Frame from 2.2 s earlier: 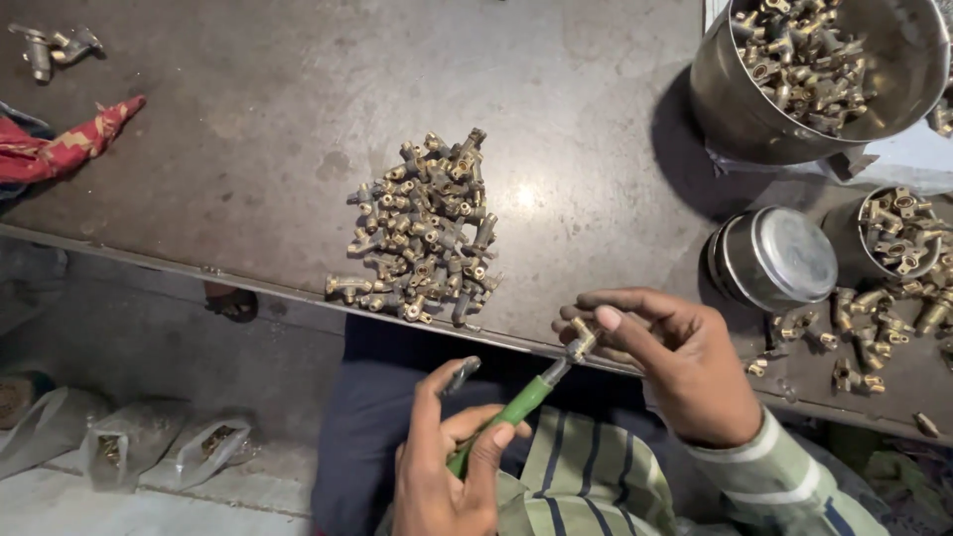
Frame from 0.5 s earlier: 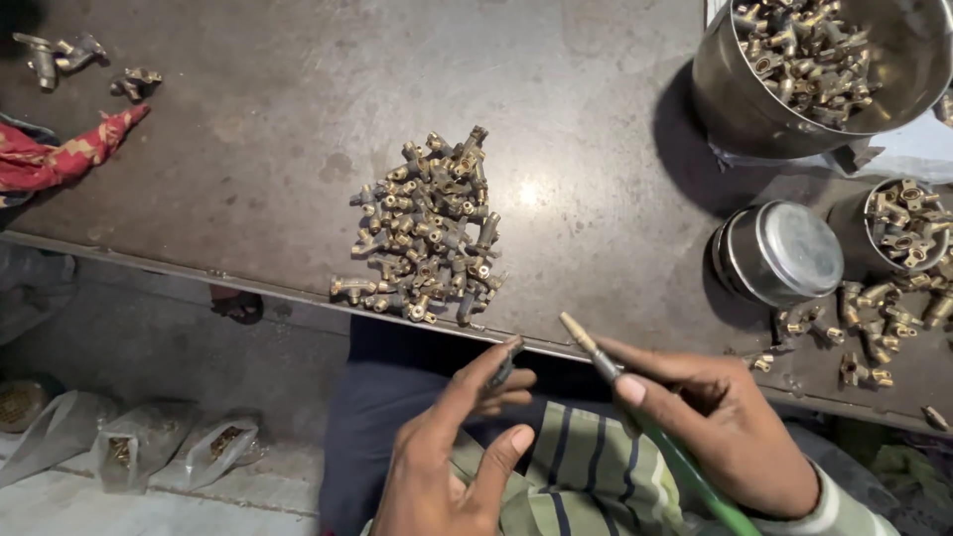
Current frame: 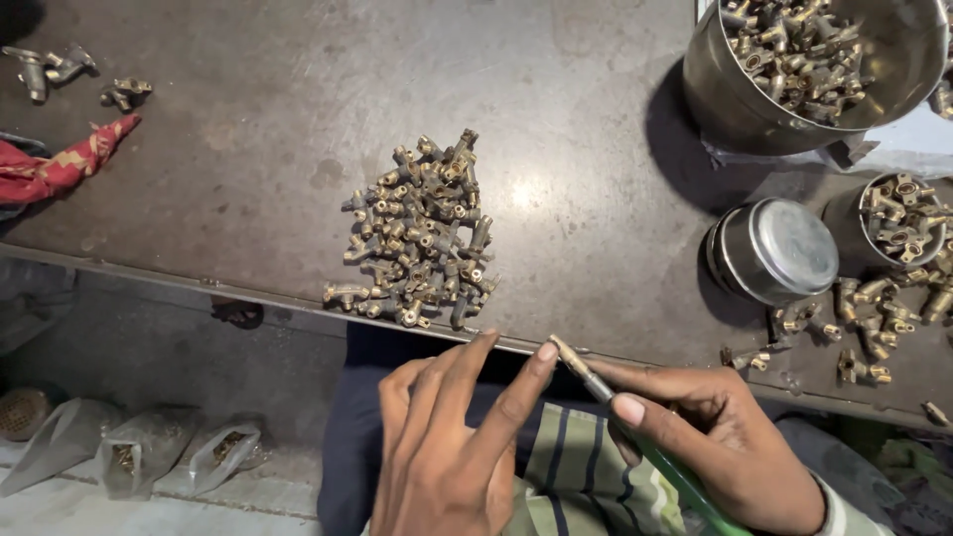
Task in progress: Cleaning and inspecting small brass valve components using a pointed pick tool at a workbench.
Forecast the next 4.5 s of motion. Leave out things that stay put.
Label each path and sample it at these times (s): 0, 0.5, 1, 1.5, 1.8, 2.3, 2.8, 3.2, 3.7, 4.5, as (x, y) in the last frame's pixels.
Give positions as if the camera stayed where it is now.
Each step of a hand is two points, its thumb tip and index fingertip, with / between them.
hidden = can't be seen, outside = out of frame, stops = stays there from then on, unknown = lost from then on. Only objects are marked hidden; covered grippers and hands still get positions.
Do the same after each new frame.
green-handled pick tool: (655, 451) (655, 447) (652, 447) (594, 405) (488, 381) (529, 389) (513, 364) (516, 366) (525, 384) (522, 394)
brass valve body: hidden hidden hidden hidden (599, 315) (631, 321) (594, 310) (610, 298) (611, 306) (631, 318)
tapered brass valve plug: (566, 354) (567, 355) (560, 346) (560, 267) (572, 287) hidden hidden hidden hidden hidden
left hand: (504, 423)/(543, 345) (489, 424)/(539, 334) (521, 414)/(548, 346) (569, 436)/(504, 329) (468, 392)/(439, 352) (478, 394)/(472, 349) (458, 392)/(469, 357) (476, 390)/(480, 364) (505, 400)/(489, 357) (510, 401)/(488, 362)
right hand: (623, 413)/(591, 368) (627, 400)/(584, 367) (624, 393)/(576, 364) (589, 340)/(559, 316) (622, 296)/(589, 279) (659, 331)/(631, 292) (629, 302)/(601, 288) (634, 301)/(610, 284) (636, 304)/(614, 292) (678, 303)/(623, 285)

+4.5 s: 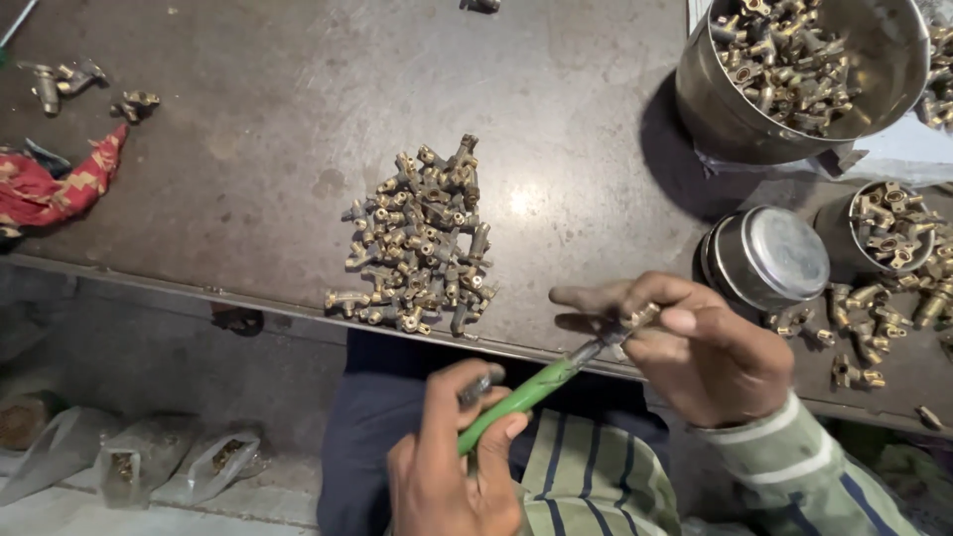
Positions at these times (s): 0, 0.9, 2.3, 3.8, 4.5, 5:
green-handled pick tool: (521, 399) (528, 412) (529, 417) (512, 410) (633, 445) (671, 446)
brass valve body: (628, 323) (628, 345) hidden hidden hidden hidden
tapered brass valve plug: hidden hidden (596, 310) (609, 336) (566, 311) (579, 333)
left hand: (509, 407)/(487, 368) (508, 415)/(487, 360) (492, 418)/(484, 352) (501, 416)/(450, 416) (542, 446)/(456, 374) (541, 433)/(498, 346)
right hand: (675, 308)/(621, 290) (651, 338)/(612, 319) (624, 354)/(582, 353) (574, 386)/(537, 371) (618, 365)/(583, 368) (637, 383)/(599, 349)

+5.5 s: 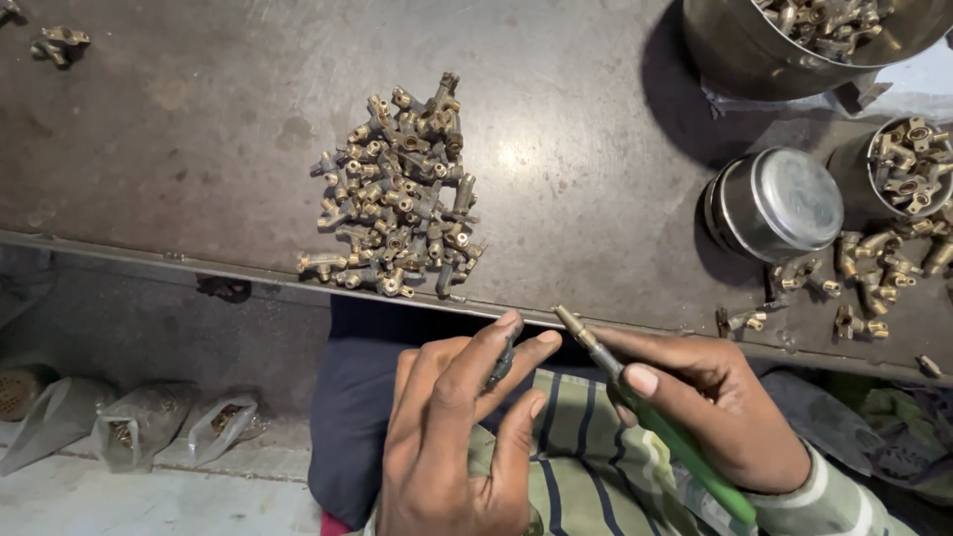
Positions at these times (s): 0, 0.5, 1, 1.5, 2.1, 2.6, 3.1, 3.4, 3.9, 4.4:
green-handled pick tool: (670, 435) (660, 445) (644, 444) (640, 440) (655, 450) (551, 374) (510, 382) (544, 339) (481, 377) (486, 392)
brass valve body: hidden (675, 396) (665, 405) (665, 415) (648, 363) (635, 327) (638, 269) (595, 279) (580, 297) (591, 322)
tapered brass valve plug: (572, 323) (561, 335) (551, 341) (548, 348) (550, 338) (602, 237) (599, 295) hidden hidden hidden
left hand: (527, 397)/(511, 314) (520, 391)/(511, 324) (524, 338)/(450, 309) (534, 335)/(452, 308) (531, 345)/(411, 287) (561, 395)/(474, 308) (497, 399)/(463, 357) (511, 386)/(504, 347) (461, 391)/(449, 351) (475, 395)/(445, 350)
right hand: (633, 377)/(593, 329) (618, 398)/(588, 346) (602, 409)/(581, 350) (598, 421)/(576, 355) (612, 390)/(573, 351) (584, 310)/(572, 299) (654, 244)/(623, 225) (611, 259)/(598, 251) (614, 286)/(588, 287) (619, 302)/(591, 291)

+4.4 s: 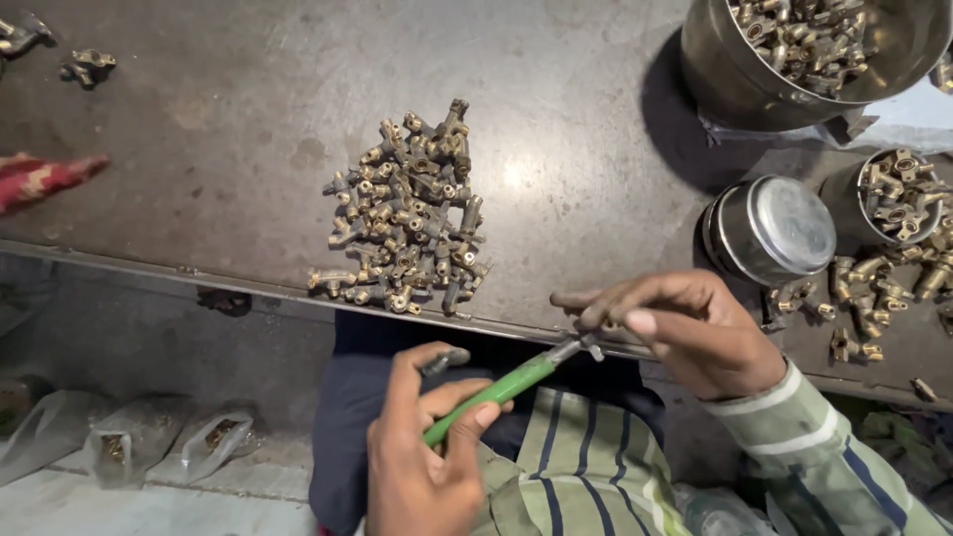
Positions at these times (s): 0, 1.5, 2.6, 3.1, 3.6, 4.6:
green-handled pick tool: (496, 395) (512, 370) (537, 379) (510, 396) (530, 396) (524, 386)
brass valve body: (596, 331) (588, 313) (603, 321) (606, 327) (672, 263) (623, 297)
left hand: (486, 398)/(458, 354) (486, 390)/(473, 358) (504, 424)/(500, 369) (501, 407)/(476, 359) (508, 412)/(479, 344) (521, 399)/(480, 332)
right hand: (623, 312)/(597, 302) (618, 303)/(588, 295) (630, 321)/(610, 300) (635, 324)/(605, 298) (696, 264)/(663, 252) (673, 287)/(636, 272)

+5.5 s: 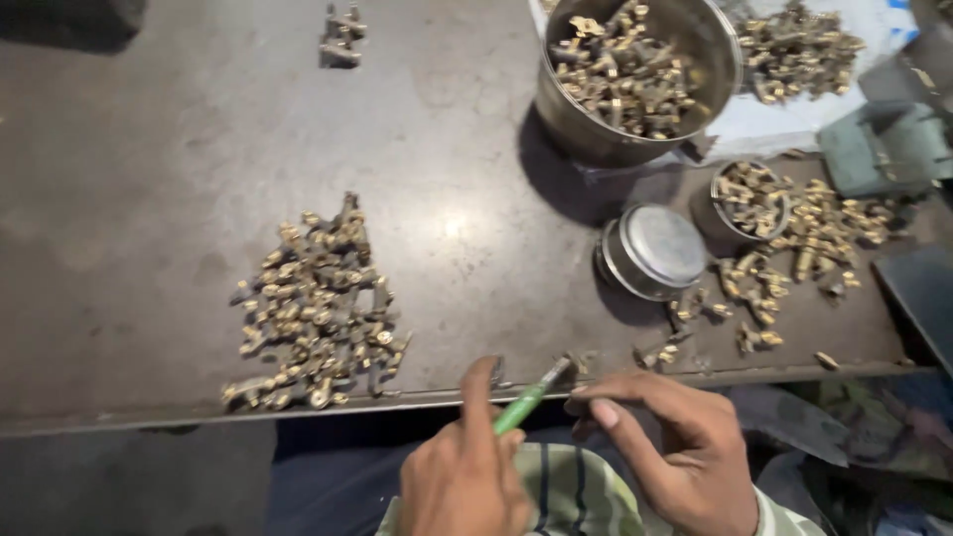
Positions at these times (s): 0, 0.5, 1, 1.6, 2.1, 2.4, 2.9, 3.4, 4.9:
green-handled pick tool: (518, 409) (465, 445) (479, 452) (458, 438) (459, 458) (475, 471) (456, 475) (376, 468) (366, 481)
dark smartphone: (923, 305) (923, 305) (943, 289) (941, 295) (940, 300) hidden hidden hidden hidden
left hand: (508, 437)/(485, 350) (460, 455)/(415, 401) (472, 468)/(428, 424) (459, 455)/(409, 416) (455, 479)/(412, 434) (474, 492)/(437, 462) (453, 496)/(396, 454) (385, 469)/(316, 433) (372, 492)/(296, 448)
right hand: (608, 399)/(592, 391) (643, 488)/(685, 484) outside outside (930, 337)/outside unknown

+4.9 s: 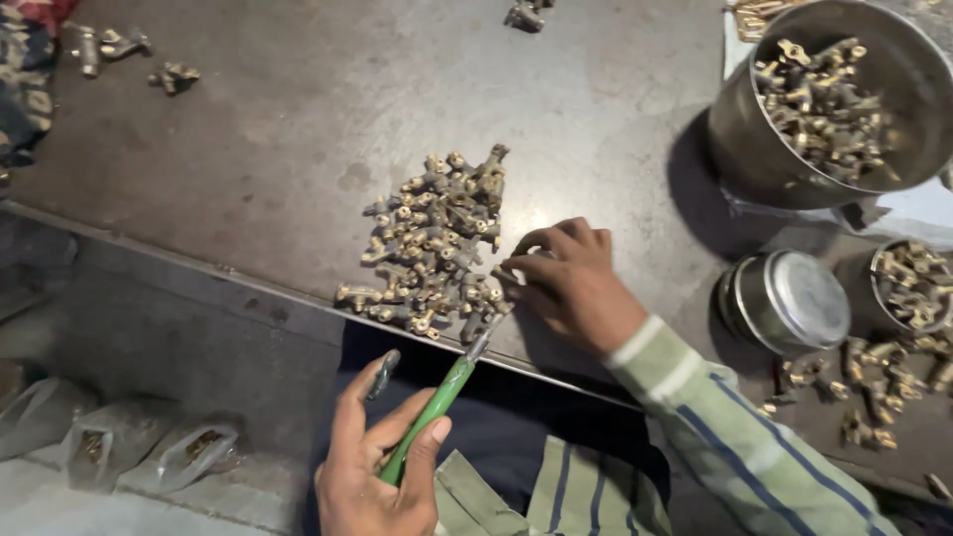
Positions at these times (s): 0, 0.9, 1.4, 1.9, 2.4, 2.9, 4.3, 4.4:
brass valve body: (506, 278) (584, 274) (584, 274) (584, 274) (573, 281) (586, 357) (553, 265) (553, 265)
tapered brass valve plug: hidden (626, 342) (625, 327) (577, 399) (522, 361) hidden hidden hidden
round steel grease tin: (791, 301) (791, 301) (791, 301) (791, 301) (791, 301) (791, 301) (822, 297) (867, 295)
left hand: (439, 418)/(383, 350) (568, 490)/(563, 473) (439, 412)/(415, 318) (559, 407)/(501, 325) (504, 369)/(434, 305) (580, 367)/(558, 289) (665, 412)/(620, 315) (668, 416)/(624, 317)
right hand: (521, 296)/(507, 265) (633, 356)/(615, 339) (637, 343)/(618, 322) (593, 405)/(580, 390) (582, 295)/(589, 269) (597, 369)/(584, 333) (779, 328)/(858, 255) (831, 316)/(895, 249)

